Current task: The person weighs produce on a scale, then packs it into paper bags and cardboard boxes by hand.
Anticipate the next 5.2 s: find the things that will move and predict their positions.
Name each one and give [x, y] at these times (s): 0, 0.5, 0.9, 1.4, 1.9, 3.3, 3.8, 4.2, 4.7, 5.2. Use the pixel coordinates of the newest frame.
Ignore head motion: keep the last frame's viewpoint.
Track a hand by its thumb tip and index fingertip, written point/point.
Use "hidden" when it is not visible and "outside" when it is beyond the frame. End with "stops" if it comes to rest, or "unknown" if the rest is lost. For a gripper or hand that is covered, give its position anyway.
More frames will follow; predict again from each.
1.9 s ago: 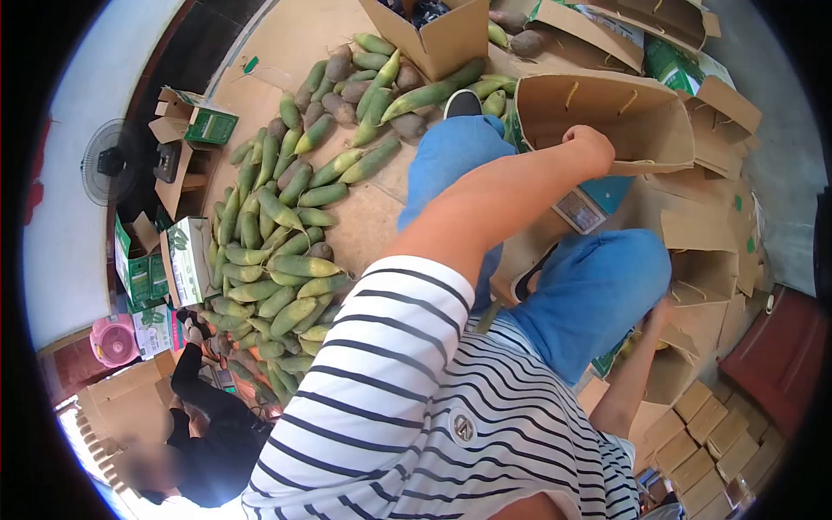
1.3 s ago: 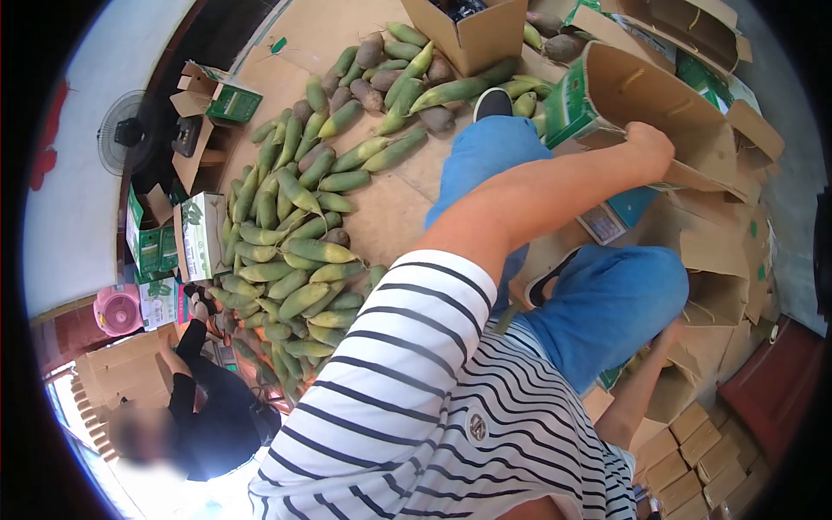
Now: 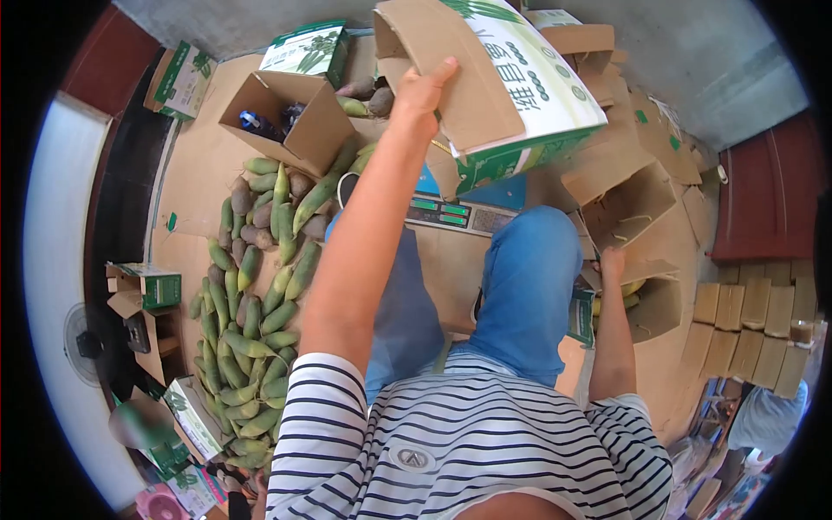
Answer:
green and white cardboard box: [491, 91] [311, 41] [288, 160] [322, 155] [331, 144] [305, 179] [298, 159] [377, 84] [525, 115] [577, 88]
open cardboard box with yellow handles: [621, 201] [619, 202] [617, 200] [621, 204] [635, 225] [627, 209] [628, 209] [626, 206] [632, 223] [629, 212]
left hand: [457, 60]/[450, 57] [213, 83]/[224, 70] [222, 195]/[229, 187] [267, 182]/[266, 180] [293, 192]/[287, 184] [296, 220]/[288, 214] [307, 208]/[298, 198] [429, 180]/[416, 170] [493, 187]/[499, 180] [565, 120]/[560, 106]
right hand: [609, 246]/[609, 251] [609, 245]/[607, 251] [607, 245]/[607, 251] [611, 246]/[610, 252] [623, 257]/[623, 264] [616, 246]/[613, 254] [613, 253]/[613, 258] [612, 250]/[607, 260] [607, 251]/[607, 258] [615, 252]/[618, 260]

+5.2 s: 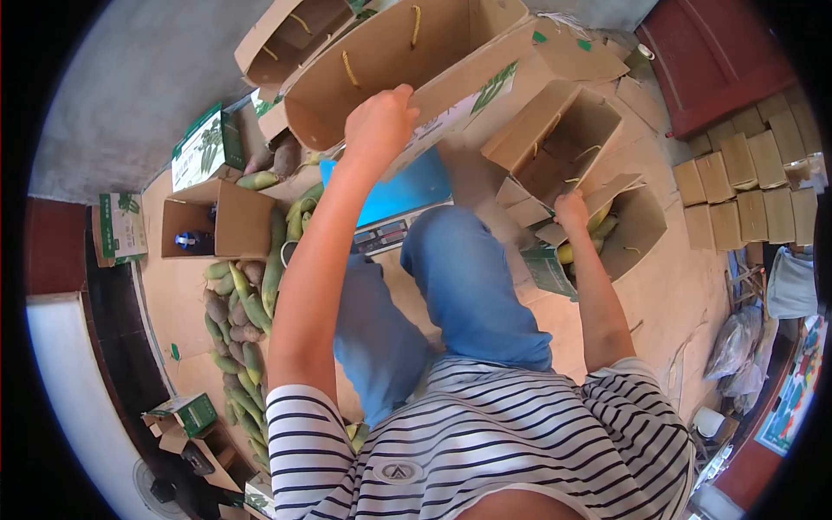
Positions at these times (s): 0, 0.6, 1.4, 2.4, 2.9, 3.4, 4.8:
green and white cardboard box: [410, 71] [491, 47] [489, 58] [232, 223] [203, 362] [231, 416] [259, 483]
open cardboard box with yellow handles: [559, 146] [560, 144] [565, 149] [551, 139] [559, 135] [558, 145] [549, 131]
left hand: [413, 113]/[403, 100] [512, 86]/[504, 82] [510, 107]/[512, 99] [272, 256]/[263, 251] [206, 387]/[201, 381] [229, 460]/[230, 454] [343, 289]/[328, 277]
right hand: [562, 194]/[571, 199] [563, 196]/[576, 192] [560, 206]/[561, 213] [561, 194]/[562, 207] [566, 188]/[565, 200] [560, 192]/[560, 204] [571, 173]/[569, 180]

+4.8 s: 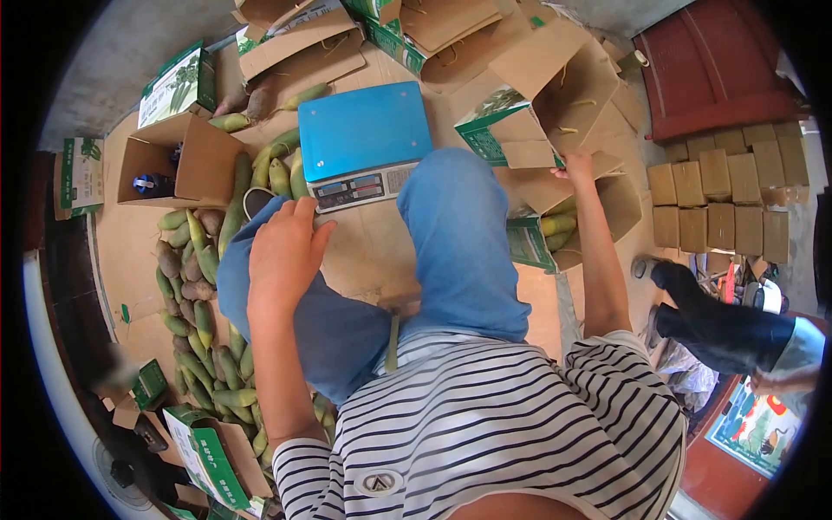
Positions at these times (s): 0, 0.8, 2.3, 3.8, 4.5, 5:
open cardboard box with yellow handles: [546, 104] [328, 105] [332, 115] [330, 115] [320, 130] [322, 118]
left hand: [328, 225]/[312, 209] [323, 228]/[307, 214] [339, 226]/[322, 211] [342, 225]/[321, 199] [334, 397]/[329, 399] [302, 406]/[295, 400]
right hand: [562, 147]/[558, 153] [409, 50]/[405, 43] [419, 133]/[408, 119] [376, 147]/[372, 124] [381, 141]/[370, 117] [382, 136]/[377, 112]

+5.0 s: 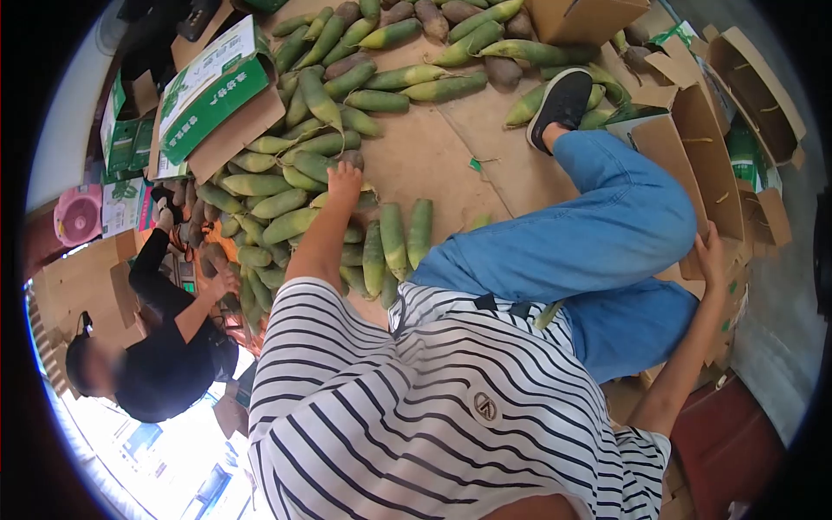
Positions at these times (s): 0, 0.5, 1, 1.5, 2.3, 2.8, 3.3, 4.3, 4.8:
cardboard box filled with radishes: [648, 400] [648, 400] [648, 400] [648, 400] [648, 400] [648, 400] [648, 400] [613, 396] [577, 409]
green radish with yellow end: [348, 200] [369, 173] [758, 175] [723, 183] hidden hidden hidden hidden hidden
left hand: [353, 184]/[354, 172] [377, 179]/[380, 166] [691, 136]/[693, 75] [693, 164]/[711, 142] [700, 271]/[703, 251] [700, 257]/[702, 238] stops
right hand: [694, 230]/[704, 218] [695, 226]/[703, 217] [696, 230]/[704, 228] [694, 235]/[695, 230] [693, 232]/[696, 222] [705, 329]/[713, 327] [604, 406]/[595, 408] [579, 414]/[573, 414] [549, 434]/[544, 433]

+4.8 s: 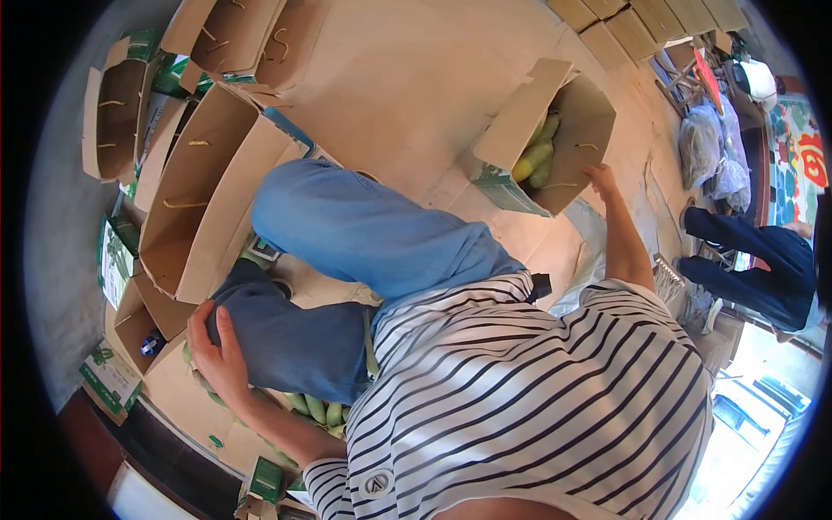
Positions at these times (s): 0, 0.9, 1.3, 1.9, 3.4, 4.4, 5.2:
cardboard box filled with radishes: [543, 140] [482, 227] hidden hidden hidden hidden hidden
green radish: hidden hidden [416, 443] [415, 441] [278, 358] stops
green radish: hidden hidden [407, 433] [407, 433] [311, 406] [287, 395] [287, 395]
green radish: hidden hidden [366, 433] [366, 433] [366, 433] [366, 433] [304, 389]
green radish: hidden hidden [407, 421] [407, 421] [407, 421] [411, 383] [291, 428]
left hand: [216, 310]/[209, 304] [287, 366]/[277, 358] [431, 395]/[430, 400] [411, 441]/[405, 443] [324, 412]/[328, 404] [429, 358]/[417, 369] [309, 403]/[296, 420]
right hand: [586, 166]/[586, 172] [324, 75]/[308, 60] [201, 216]/[185, 207] [245, 158]/[226, 150] [246, 174]/[227, 168] [244, 180]/[227, 167] [248, 165]/[232, 151]

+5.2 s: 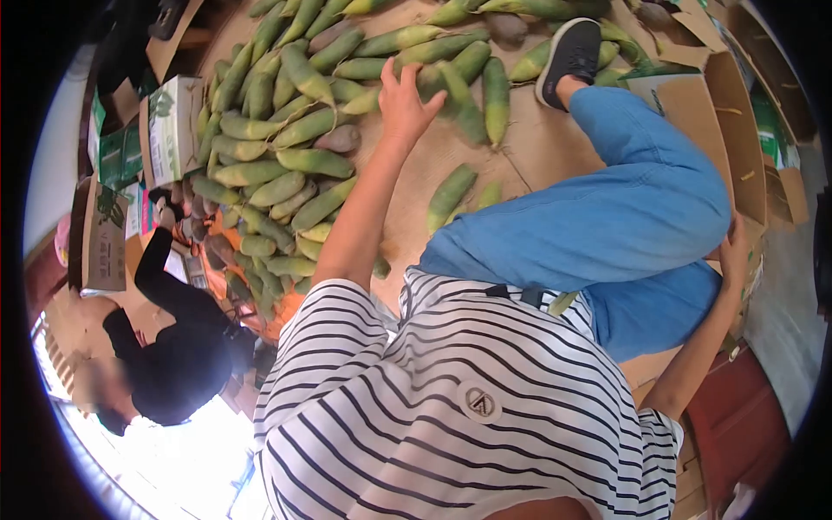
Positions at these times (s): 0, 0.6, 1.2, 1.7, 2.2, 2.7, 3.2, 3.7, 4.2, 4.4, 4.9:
green radish: [324, 204] [334, 200] [449, 72] [508, 52] stops
green radish: [316, 233] [316, 233] [316, 233] [316, 233] [348, 219] [422, 84] [408, 29] stops
green radish: [315, 162] [315, 162] [315, 162] [315, 162] [315, 162] [315, 162] [315, 162] [317, 156] [460, 33] [488, 52] [488, 52]
left hand: [437, 102]/[410, 68] [326, 213]/[322, 194] [404, 112]/[386, 106] [357, 232]/[368, 205] [361, 238]/[366, 213] [429, 104]/[405, 70] [302, 177]/[298, 160] [311, 164]/[310, 147] [346, 44]/[325, 35] [332, 141]/[320, 129] [346, 156]/[345, 140]

